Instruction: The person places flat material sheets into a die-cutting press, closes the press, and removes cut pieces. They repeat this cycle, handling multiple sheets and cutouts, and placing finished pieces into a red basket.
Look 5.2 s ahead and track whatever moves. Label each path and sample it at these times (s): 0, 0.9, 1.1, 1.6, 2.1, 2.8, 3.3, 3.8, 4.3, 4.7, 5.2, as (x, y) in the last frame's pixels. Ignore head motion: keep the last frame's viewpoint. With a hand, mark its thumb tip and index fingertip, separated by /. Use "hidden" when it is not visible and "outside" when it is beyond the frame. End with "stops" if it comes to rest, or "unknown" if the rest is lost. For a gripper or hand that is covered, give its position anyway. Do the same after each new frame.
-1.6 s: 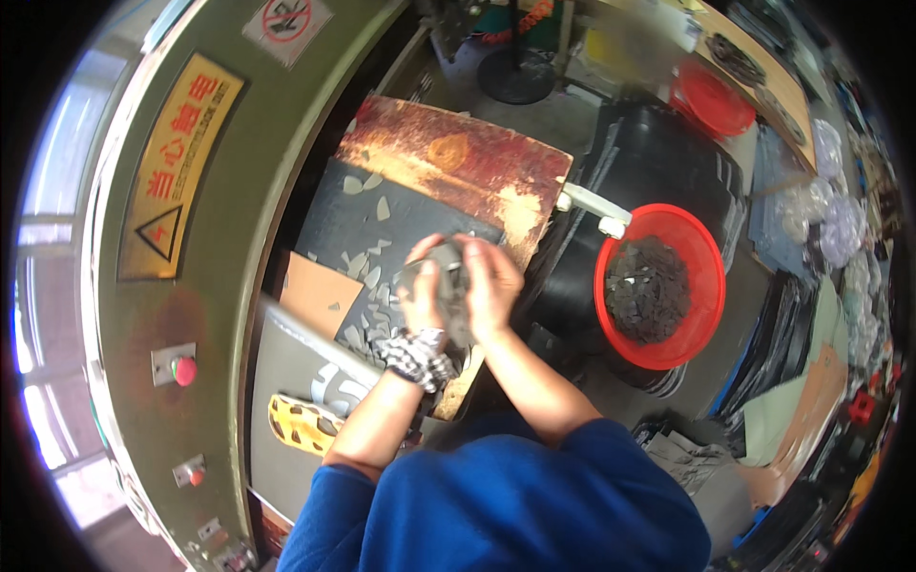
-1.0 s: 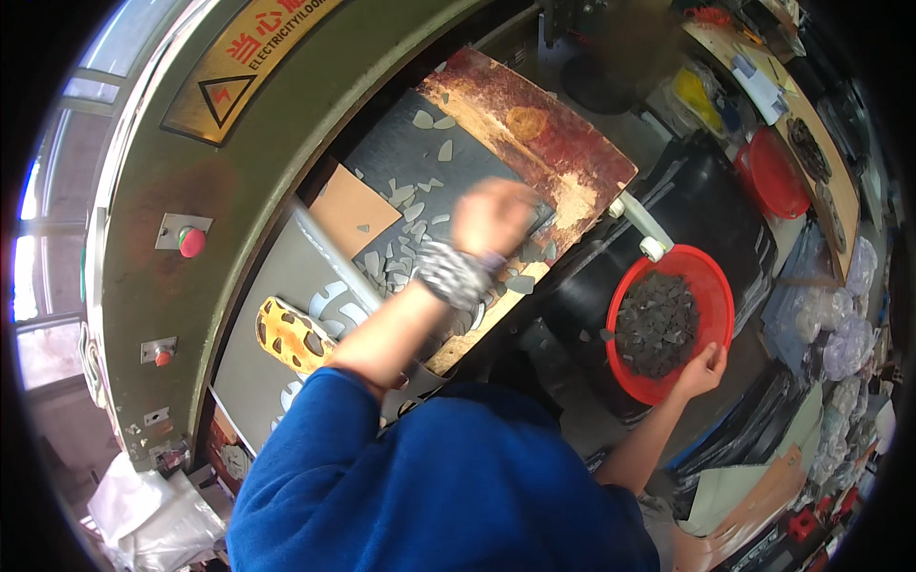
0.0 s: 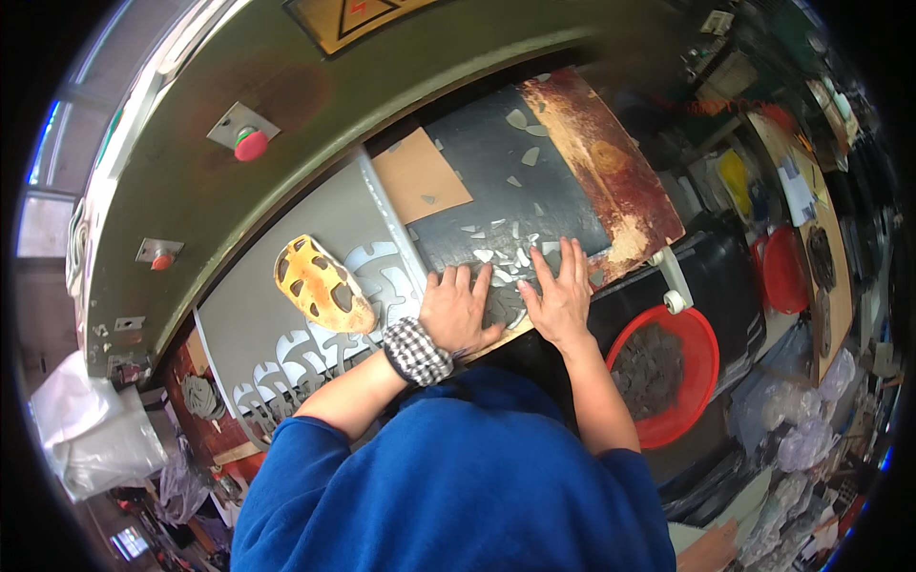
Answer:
yellow shoe-shaped cutting die: (322, 285) (322, 285) (322, 285) (322, 285) (322, 285) (322, 285) (322, 285) (322, 285) (328, 276) (342, 270) (333, 274)
gray sheet with cutouts: (276, 323) (276, 323) (276, 323) (276, 323) (303, 299) (342, 265) (288, 339) (293, 344) (303, 326) (306, 321) (327, 296)
handful of gray scraps: (505, 293) (654, 351) (657, 372) hidden hidden hidden hidden hidden hidden hidden hidden
left hand: (497, 325)/(485, 265) (647, 377)/(669, 326) (634, 330)/(655, 312) (511, 287)/(515, 257) (576, 354)/(582, 343) (384, 358)/(388, 349) (342, 371)/(355, 375) (258, 391)/(255, 384) (260, 422)/(268, 427) (256, 421)/(260, 419) (234, 365)/(221, 357)
right hand: (522, 284)/(536, 249) (678, 336)/(694, 326) (694, 398)/(695, 396) (619, 336)/(618, 332) (655, 326)/(656, 323) (397, 367)/(399, 355) (346, 428)/(359, 398) (426, 409)/(428, 408) (372, 308)/(364, 262) (377, 293)/(387, 271) (348, 347)/(359, 344)

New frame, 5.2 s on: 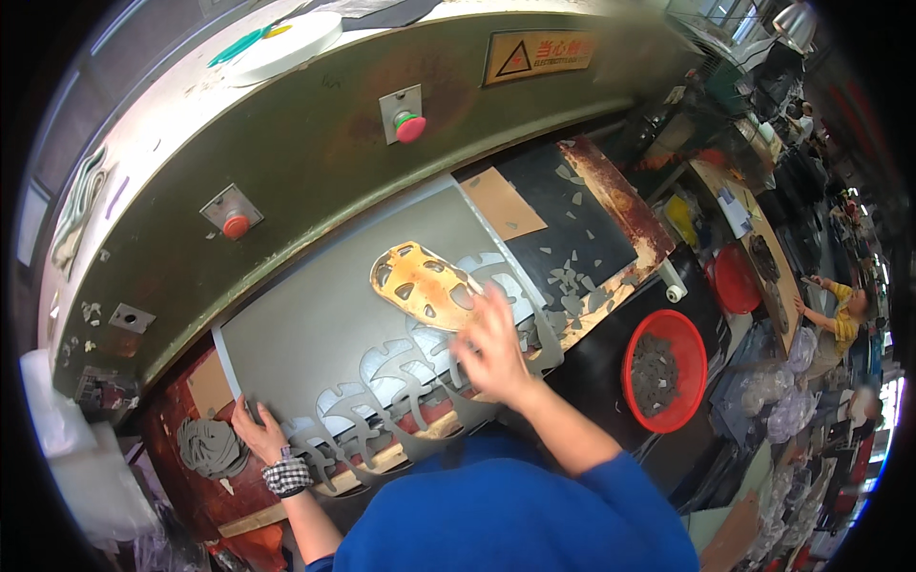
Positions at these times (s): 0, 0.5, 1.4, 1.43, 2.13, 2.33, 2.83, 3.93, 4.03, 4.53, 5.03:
yellow shoe-shaped cutting die: (425, 286) (420, 290) (427, 247) (430, 238) (288, 302) (293, 308) (294, 320) (294, 320) (294, 320) (319, 325) (406, 262)
gray sheet with cutouts: (375, 329) (344, 324) (359, 306) (363, 305) (365, 296) (367, 297) (366, 317) stops
worn red wooden sliding press table: (394, 329) (394, 329) (394, 329) (394, 329) (394, 329) (394, 329) (346, 322) (334, 331) (344, 346) stops
white cutting board: (372, 315) (372, 315) (372, 315) (372, 315) (372, 315) (372, 315) (347, 293) (324, 305) (336, 319) stops
left hand: (257, 408)/(239, 398) (231, 379)/(223, 379) (260, 391)/(244, 384) (263, 388)/(244, 381) (261, 380)/(241, 374) (252, 379)/(238, 370) (260, 397)/(265, 405) (247, 414)/(241, 410) (256, 393)/(244, 384) (272, 383)/(271, 378) (275, 375)/(277, 389)
right hand: (457, 350)/(468, 347) (479, 342)/(499, 307) (443, 301)/(437, 240) (440, 295)/(438, 232) (288, 380)/(264, 324) (286, 360)/(280, 297) (413, 138)/(470, 110) (378, 247)/(383, 224) (308, 354)/(294, 294) (320, 385)/(313, 313) (411, 315)/(418, 262)

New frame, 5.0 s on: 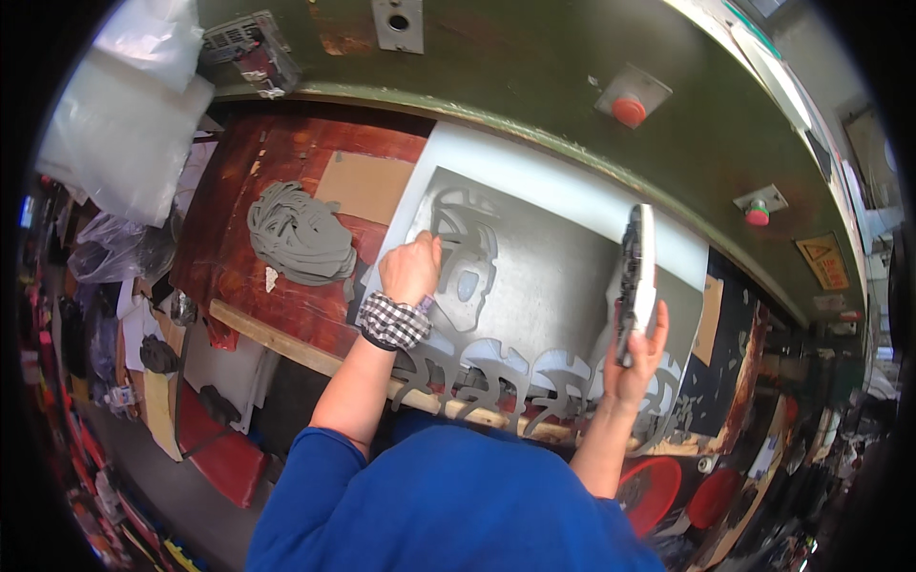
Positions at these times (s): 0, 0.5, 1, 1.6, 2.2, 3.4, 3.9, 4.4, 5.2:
yellow shoe-shaped cutting die: (635, 283) (578, 287) (563, 252) (595, 210) hidden (574, 279) (733, 423) (717, 404) (630, 280)
worn red wooden sliding press table: (508, 286) (508, 286) (508, 286) (524, 289) (527, 272) (509, 332) stops
white cutting board: (544, 265) (544, 265) (544, 265) (549, 252) (550, 236) (538, 297) stops
left hand: (440, 239)/(424, 251) (427, 261)/(424, 239) (426, 234)/(428, 225) (367, 223)/(365, 217) (393, 193)/(386, 207) (464, 264)/(473, 235) (455, 255)/(461, 229) (563, 374)/(584, 341) (408, 285)/(411, 260)
right hand: (631, 335)/(661, 300) (580, 357)/(620, 294) (574, 312)/(616, 266) (733, 239)/(769, 250) (690, 286)/(713, 291) (588, 325)/(617, 293) (716, 454)/(731, 450) (690, 443)/(727, 432) (685, 324)/(706, 313)

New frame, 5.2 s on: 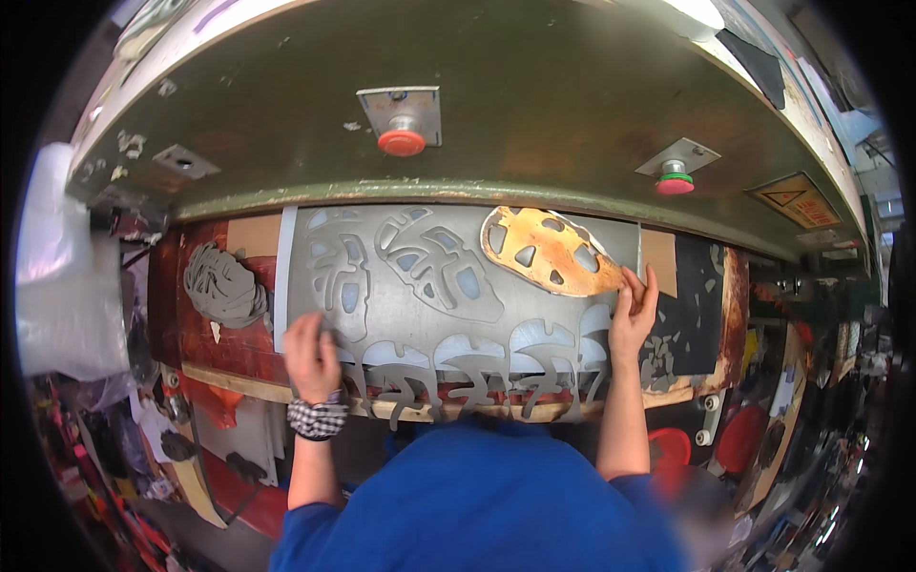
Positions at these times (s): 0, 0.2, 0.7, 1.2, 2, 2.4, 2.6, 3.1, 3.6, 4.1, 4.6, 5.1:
yellow shoe-shaped cutting die: (550, 252) (553, 231) hidden hidden (528, 297) (720, 330) (728, 397) (671, 444) (680, 388) (673, 416) stops
worn red wooden sliding press table: (458, 307) (453, 297) (440, 316) (457, 281) (451, 321) stops
white cutting board: (458, 283) (453, 267) (443, 270) (456, 248) (459, 295) stops
bunch of gray cut shoe uppers: hidden hidden hidden hidden hidden (666, 273) (735, 340) (672, 413) (443, 359) (427, 338) (431, 342) (429, 332)
left hand: (324, 336)/(316, 316) (285, 313)/(268, 302) (278, 263)/(272, 258) (282, 278)/(284, 291) (390, 320)/(386, 288) (385, 338)/(382, 310) (414, 338)/(413, 309) (641, 439)/(645, 428) (435, 367)/(450, 327) (390, 358)/(385, 335) (468, 403)/(478, 387) (472, 388)/(495, 369)
right hand: (621, 287)/(647, 265) (655, 244)/(671, 234) (653, 161)/(721, 173) (624, 277)/(617, 288) (535, 342)/(567, 270) (724, 351)/(723, 325) (726, 410)/(739, 396) (664, 487)/(684, 425) (661, 402)/(701, 394) (567, 426)/(581, 414) (507, 430)/(525, 400) (499, 442)/(514, 418)

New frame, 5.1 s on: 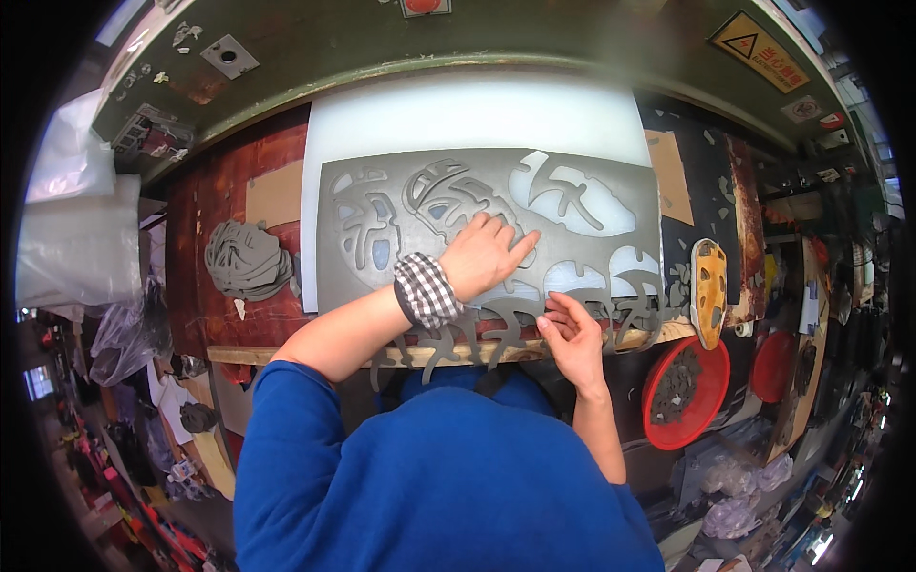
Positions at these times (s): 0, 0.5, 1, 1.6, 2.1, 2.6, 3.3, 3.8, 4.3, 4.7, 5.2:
bunch of gray cut shoe uppers: (458, 204) (348, 72) (336, 106) (371, 175) (369, 192) (226, 204) (365, 265) (343, 277) (225, 164) (355, 260) (163, 192)
left hand: (506, 262)/(527, 235) (290, 53)/(308, 50) (286, 88)/(288, 77) (396, 193)/(385, 136) (358, 168)/(371, 165) (162, 228)/(184, 194) (365, 254)/(391, 227) (353, 306)/(338, 220) (194, 162)/(209, 134) (385, 330)/(399, 301) (102, 201)/(125, 178)
right hand: (540, 319)/(551, 295) (465, 269)/(476, 225) (506, 245)/(519, 223) (431, 190)/(442, 194) (425, 187)/(434, 147) (435, 198)/(435, 161) (389, 267)/(385, 288) (479, 316)/(495, 314) (429, 373)/(428, 353) (433, 331)/(407, 331) (433, 323)/(417, 315)

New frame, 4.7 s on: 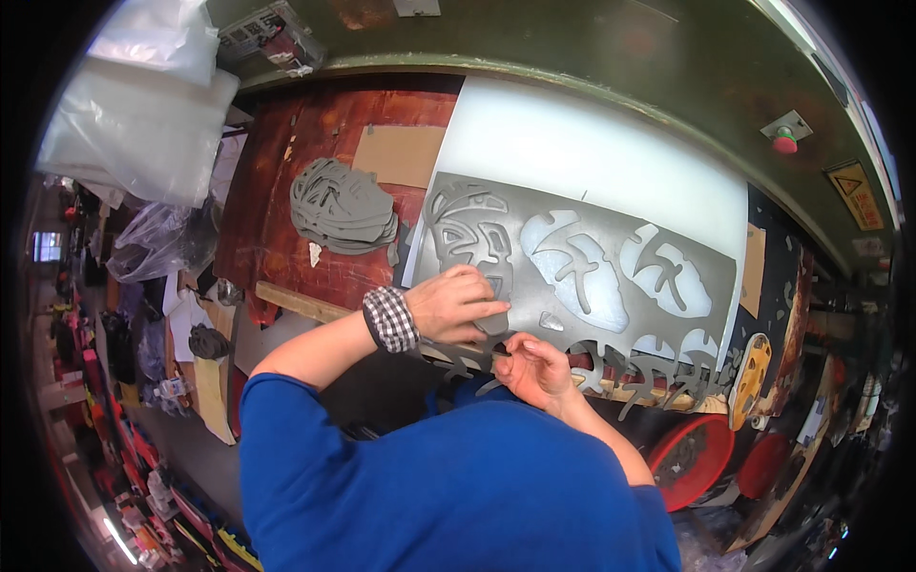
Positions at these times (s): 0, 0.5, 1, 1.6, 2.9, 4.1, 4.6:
gray sheet with cutouts: (570, 293) (570, 293) (566, 288) (583, 280) (280, 520) (413, 506) (413, 506)
bunch of gray cut shoe uppers: (469, 250) (302, 95) (262, 151) (335, 213) hidden hidden hidden
uncut gray sheet: hidden hidden hidden hidden (586, 516) (586, 516) (574, 500)
left hand: (475, 329)/(505, 306) (219, 71)/(257, 59) (325, 153)/(327, 127) (406, 233)/(386, 201) outside (520, 483)/(518, 477) (551, 461)/(542, 450)
right hand: (529, 345)/(504, 338) (521, 336)/(503, 323) (605, 348)/(601, 329) (712, 363)/(723, 362) (172, 547)/(162, 533) (399, 493)/(396, 490) (382, 464)/(380, 462)

